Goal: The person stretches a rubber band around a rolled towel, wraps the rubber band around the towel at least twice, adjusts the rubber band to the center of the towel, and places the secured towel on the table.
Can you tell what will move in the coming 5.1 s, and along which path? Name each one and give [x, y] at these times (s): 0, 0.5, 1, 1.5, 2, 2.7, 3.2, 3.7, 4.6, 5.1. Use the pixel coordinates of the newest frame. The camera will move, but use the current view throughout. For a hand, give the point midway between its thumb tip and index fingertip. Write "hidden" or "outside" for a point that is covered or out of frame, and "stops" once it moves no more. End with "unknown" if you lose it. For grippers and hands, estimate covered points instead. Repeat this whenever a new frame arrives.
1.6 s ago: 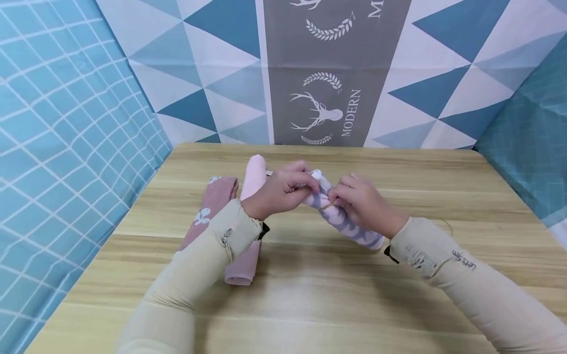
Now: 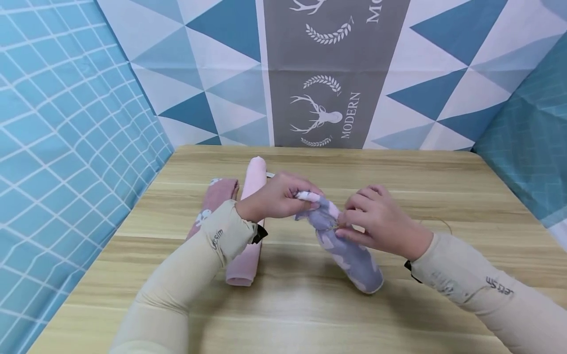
purple patterned rolled towel: [341, 244] [344, 231] [345, 230] [344, 232] [343, 231] [333, 220] [332, 219] [330, 212] [337, 216] [336, 240]
tan rubber band: [333, 225] [325, 212] [324, 205] [322, 207] [319, 204] [319, 200] [322, 205] [329, 207] [333, 203] [322, 204]
left hand: [314, 204] [319, 186] [315, 205] [309, 206] [309, 197] [310, 191] [309, 191] unknown
right hand: [335, 230] [324, 201] [325, 202] [326, 213] [320, 199] [323, 194] [329, 209] [334, 215] [337, 197] [331, 204]

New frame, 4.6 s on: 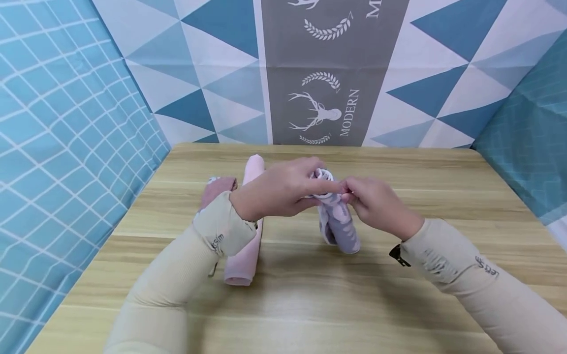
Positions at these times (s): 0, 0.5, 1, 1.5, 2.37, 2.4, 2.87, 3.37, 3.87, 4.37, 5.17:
purple patterned rolled towel: [337, 214] [336, 240] [339, 234] [345, 242] [339, 219] [338, 219] [343, 230] [341, 238] [338, 238] [332, 227] [337, 253]
tan rubber band: [333, 202] [322, 202] [323, 205] [327, 217] [336, 203] [335, 203] [337, 215] [322, 220] [318, 223] [321, 219] [318, 229]
left hand: [328, 194] [324, 179] [324, 184] [328, 192] [317, 194] [317, 195] [316, 210] [311, 207] [313, 202] stops
right hand: [336, 196] [331, 203] [327, 202] [331, 214] [342, 214] [342, 214] [341, 217] [327, 225] [328, 214] [328, 213] [323, 227]

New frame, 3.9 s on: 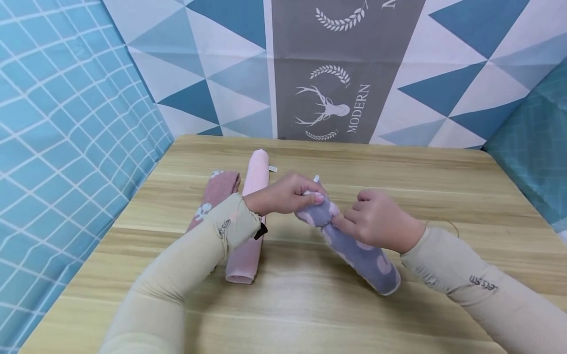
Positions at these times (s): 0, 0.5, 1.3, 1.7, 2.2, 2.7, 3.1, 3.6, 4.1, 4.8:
purple patterned rolled towel: [346, 242] [339, 230] [344, 257] [331, 239] [337, 245] [338, 244] [334, 229] [338, 218] [340, 239] [338, 237]
tan rubber band: [325, 225] [328, 221] [325, 232] [318, 221] [322, 228] [320, 227] [322, 221] [330, 205] [322, 217] [323, 218]
left hand: [319, 203] [321, 203] [320, 203] [307, 195] [309, 200] [314, 206] [308, 198] [315, 201] [309, 208] [313, 205]
right hand: [336, 217] [335, 215] [330, 230] [339, 231] [330, 230] [332, 217] [323, 222] [330, 213] [326, 216] [328, 217]

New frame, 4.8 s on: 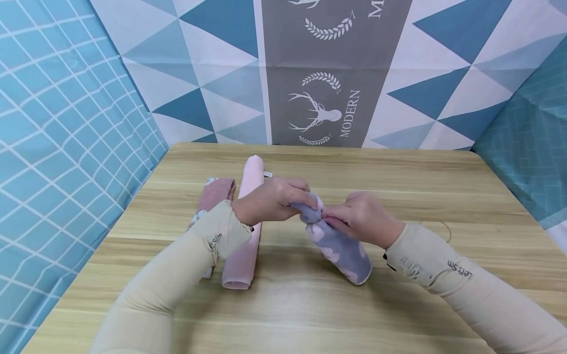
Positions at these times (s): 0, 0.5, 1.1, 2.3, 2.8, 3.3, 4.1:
purple patterned rolled towel: [330, 239] [326, 245] [332, 221] [333, 232] [322, 234] [325, 230] [324, 226]
tan rubber band: [316, 220] [319, 232] [327, 212] [325, 221] [320, 218] [323, 213] [324, 227]
left hand: [306, 208] [303, 206] [302, 190] [295, 203] [309, 194] [315, 190] [292, 183]
right hand: [320, 220] [328, 241] [328, 223] [326, 214] [323, 221] [327, 216] [338, 238]

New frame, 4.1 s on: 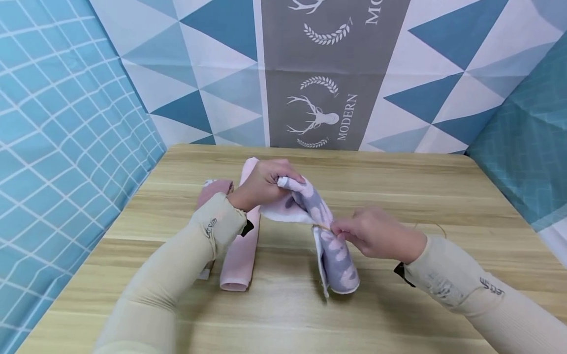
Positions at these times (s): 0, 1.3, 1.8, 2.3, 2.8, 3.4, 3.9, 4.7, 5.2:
purple patterned rolled towel: [322, 226] [337, 222] [329, 233] [325, 237] [321, 227] [321, 222] [332, 195] stops
tan rubber band: [322, 227] [341, 221] [328, 232] [323, 236] [321, 226] [322, 221] [332, 194] stops
left hand: [291, 184] [301, 210] [291, 214] [299, 216] [289, 205] [281, 210] [288, 185] [286, 186] [255, 174]
right hand: [336, 239] [345, 216] [331, 229] [327, 234] [342, 244] [355, 219] [366, 187] [357, 186] [371, 176]

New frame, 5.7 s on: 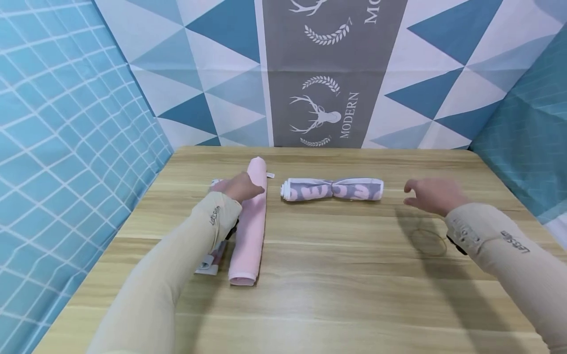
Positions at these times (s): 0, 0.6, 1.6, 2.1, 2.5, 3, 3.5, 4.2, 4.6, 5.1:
light pink rolled towel: [251, 221] [254, 220] [259, 221] [259, 225] [251, 226] [259, 215] [288, 208] [302, 213] [306, 217] [307, 212]
tan rubber band: [431, 232] [431, 232] [433, 225] [433, 221] [432, 217] [432, 211] [437, 188] [424, 156] [389, 144] [359, 143]
left hand: [250, 181] [254, 190] [264, 186] [268, 191] [265, 187] [277, 180] [300, 186] [319, 195] [328, 201] [332, 189]
right hand: [405, 199] [431, 225] [440, 222] unknown

